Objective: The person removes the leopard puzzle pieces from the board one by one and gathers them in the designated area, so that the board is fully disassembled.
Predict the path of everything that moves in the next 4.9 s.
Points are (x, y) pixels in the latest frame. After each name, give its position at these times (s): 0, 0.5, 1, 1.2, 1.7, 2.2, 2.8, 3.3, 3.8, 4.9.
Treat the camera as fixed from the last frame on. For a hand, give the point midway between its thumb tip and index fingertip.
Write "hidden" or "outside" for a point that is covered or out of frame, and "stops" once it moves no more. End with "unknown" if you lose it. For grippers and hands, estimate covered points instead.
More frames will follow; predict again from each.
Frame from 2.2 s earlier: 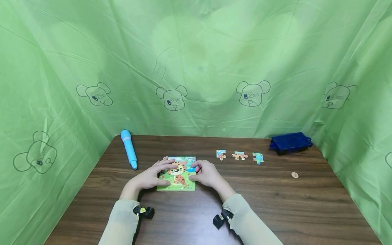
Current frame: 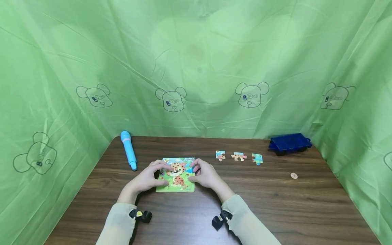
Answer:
green and blue edge puzzle piece: (188, 174) (188, 174) (188, 173) (188, 173) (189, 171) (194, 165) (238, 166) (258, 170) (258, 172) (260, 175)
right hand: (188, 175) (188, 175) (189, 173) (189, 173) (192, 172) (199, 164) (242, 164) (264, 169) (263, 171) (265, 175)

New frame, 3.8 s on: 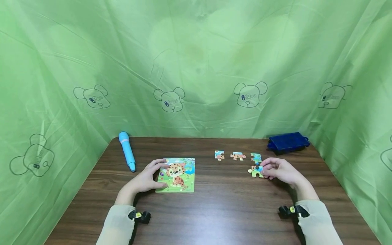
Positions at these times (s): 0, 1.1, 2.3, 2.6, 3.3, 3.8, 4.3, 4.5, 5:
right hand: (262, 171) (264, 174) (201, 167) (178, 170) (175, 174) stops

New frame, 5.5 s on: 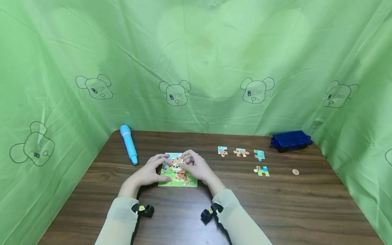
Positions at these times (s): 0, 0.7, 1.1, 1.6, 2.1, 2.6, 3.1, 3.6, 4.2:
leopard face center puzzle piece: (178, 163) (220, 161) (242, 162) (244, 164) (245, 166) (244, 167) (243, 168) (243, 168) hidden
right hand: (179, 163) (220, 157) (243, 157) (246, 160) (246, 161) (245, 163) (245, 165) (245, 164) (224, 161)

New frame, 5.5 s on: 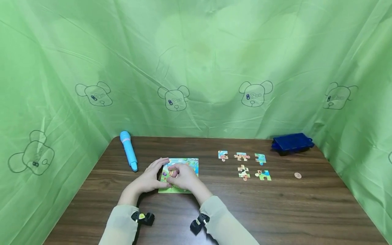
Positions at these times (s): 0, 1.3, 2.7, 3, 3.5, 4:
green puzzle piece with purple detail: (167, 175) (167, 175) (170, 170) (173, 165) (191, 161) (213, 160)
right hand: (166, 176) (170, 177) (173, 172) (174, 167) (192, 161) (215, 159)

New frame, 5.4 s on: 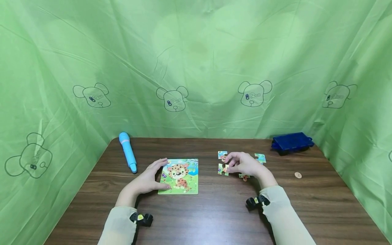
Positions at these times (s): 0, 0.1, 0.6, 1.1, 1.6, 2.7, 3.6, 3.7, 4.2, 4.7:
right hand: (226, 168) (226, 168) (226, 170) (227, 171) (224, 169) (189, 186) (189, 186) (190, 186) (189, 184) (191, 182)

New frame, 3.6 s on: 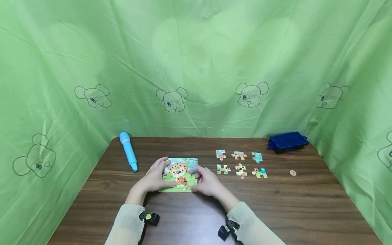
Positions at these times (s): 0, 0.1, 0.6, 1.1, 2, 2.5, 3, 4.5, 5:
green grass corner puzzle piece: (191, 184) (191, 184) (190, 184) (191, 182) (249, 173) (264, 178) (267, 186) (267, 190) (267, 191)
right hand: (189, 184) (189, 184) (189, 182) (190, 180) (250, 169) (268, 176) (270, 184) (268, 185) (241, 173)

